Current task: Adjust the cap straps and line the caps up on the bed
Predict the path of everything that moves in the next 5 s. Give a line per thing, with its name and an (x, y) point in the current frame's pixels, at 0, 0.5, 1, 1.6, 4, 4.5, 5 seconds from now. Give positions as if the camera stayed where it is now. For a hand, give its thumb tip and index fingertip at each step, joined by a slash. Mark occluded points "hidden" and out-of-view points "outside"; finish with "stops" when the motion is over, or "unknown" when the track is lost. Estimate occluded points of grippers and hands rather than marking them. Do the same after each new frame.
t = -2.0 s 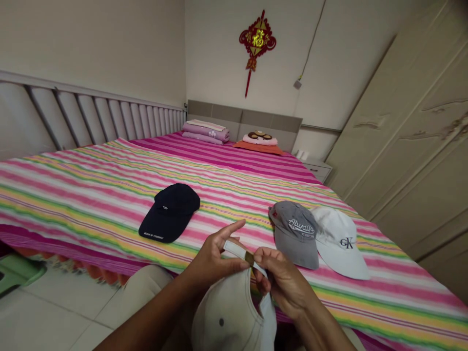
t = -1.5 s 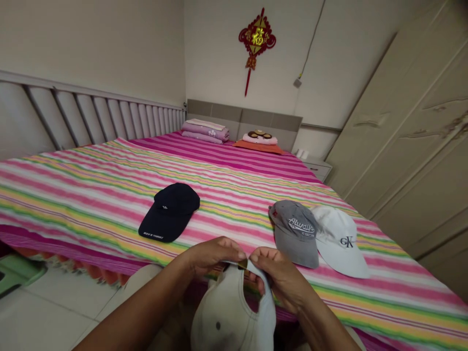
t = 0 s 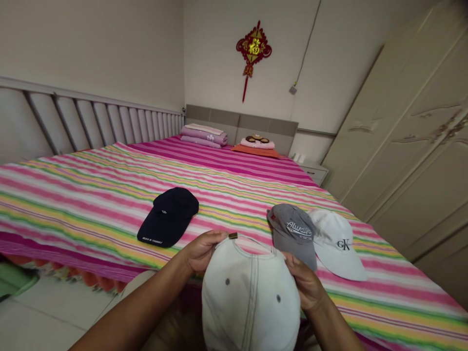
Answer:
white cap with navy polo logo: (251, 297) (241, 271) (238, 257) (242, 268) (233, 268) (238, 266) (243, 266)
left hand: (226, 235)/(231, 238) (214, 230)/(228, 231) (215, 227)/(221, 231) (218, 239)/(236, 242) unknown
right hand: (284, 266)/(272, 261) (277, 227)/(273, 224) (279, 245)/(272, 237) (278, 237)/(264, 236) (258, 275)/(246, 267) (258, 275)/(252, 263) (264, 276)/(258, 262)

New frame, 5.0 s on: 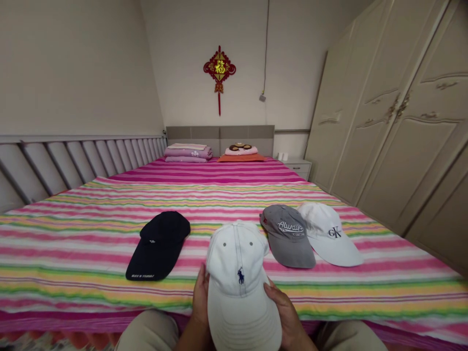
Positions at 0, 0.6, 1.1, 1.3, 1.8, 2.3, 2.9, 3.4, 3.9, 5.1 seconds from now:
white cap with navy polo logo: (240, 281) (243, 291) (242, 288) (242, 289) (243, 276) (246, 249) (247, 221) (247, 217) (247, 220) (246, 221)
left hand: (209, 261)/(226, 257) (222, 270)/(241, 268) (224, 268)/(240, 267) (227, 266)/(241, 267) (224, 259)/(233, 258) (224, 236)/(229, 239) (230, 217)/(232, 218) (235, 217)/(237, 218) (233, 217)/(233, 219) (229, 219)/(232, 220)
right hand: (261, 287)/(253, 274) (270, 263)/(251, 264) (273, 259)/(254, 258) (271, 259)/(252, 258) (272, 252)/(252, 254) (267, 239)/(262, 237) (258, 252)/(260, 244) (258, 245)/(260, 241) (259, 247)/(262, 245) (259, 263)/(257, 259)

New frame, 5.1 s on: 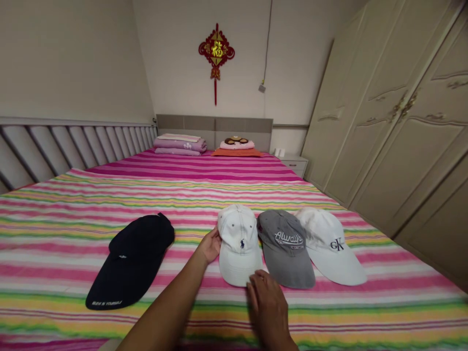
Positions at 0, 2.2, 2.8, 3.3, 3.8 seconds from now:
white cap with navy polo logo: (239, 245) (223, 269) stops
dark navy cap: (133, 258) (132, 260) (136, 255) (172, 271) outside
left hand: (220, 227)/(223, 228) (101, 296)/(90, 315) (107, 282)/(105, 274) (148, 337)/(147, 306) (165, 344)/(171, 330)

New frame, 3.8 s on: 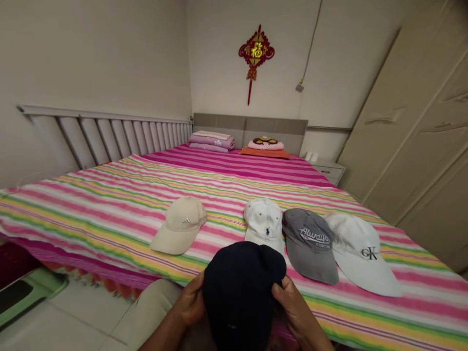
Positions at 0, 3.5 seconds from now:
dark navy cap: (241, 294) (262, 301)
right hand: (274, 282)/(262, 271) (300, 273)/(291, 271)

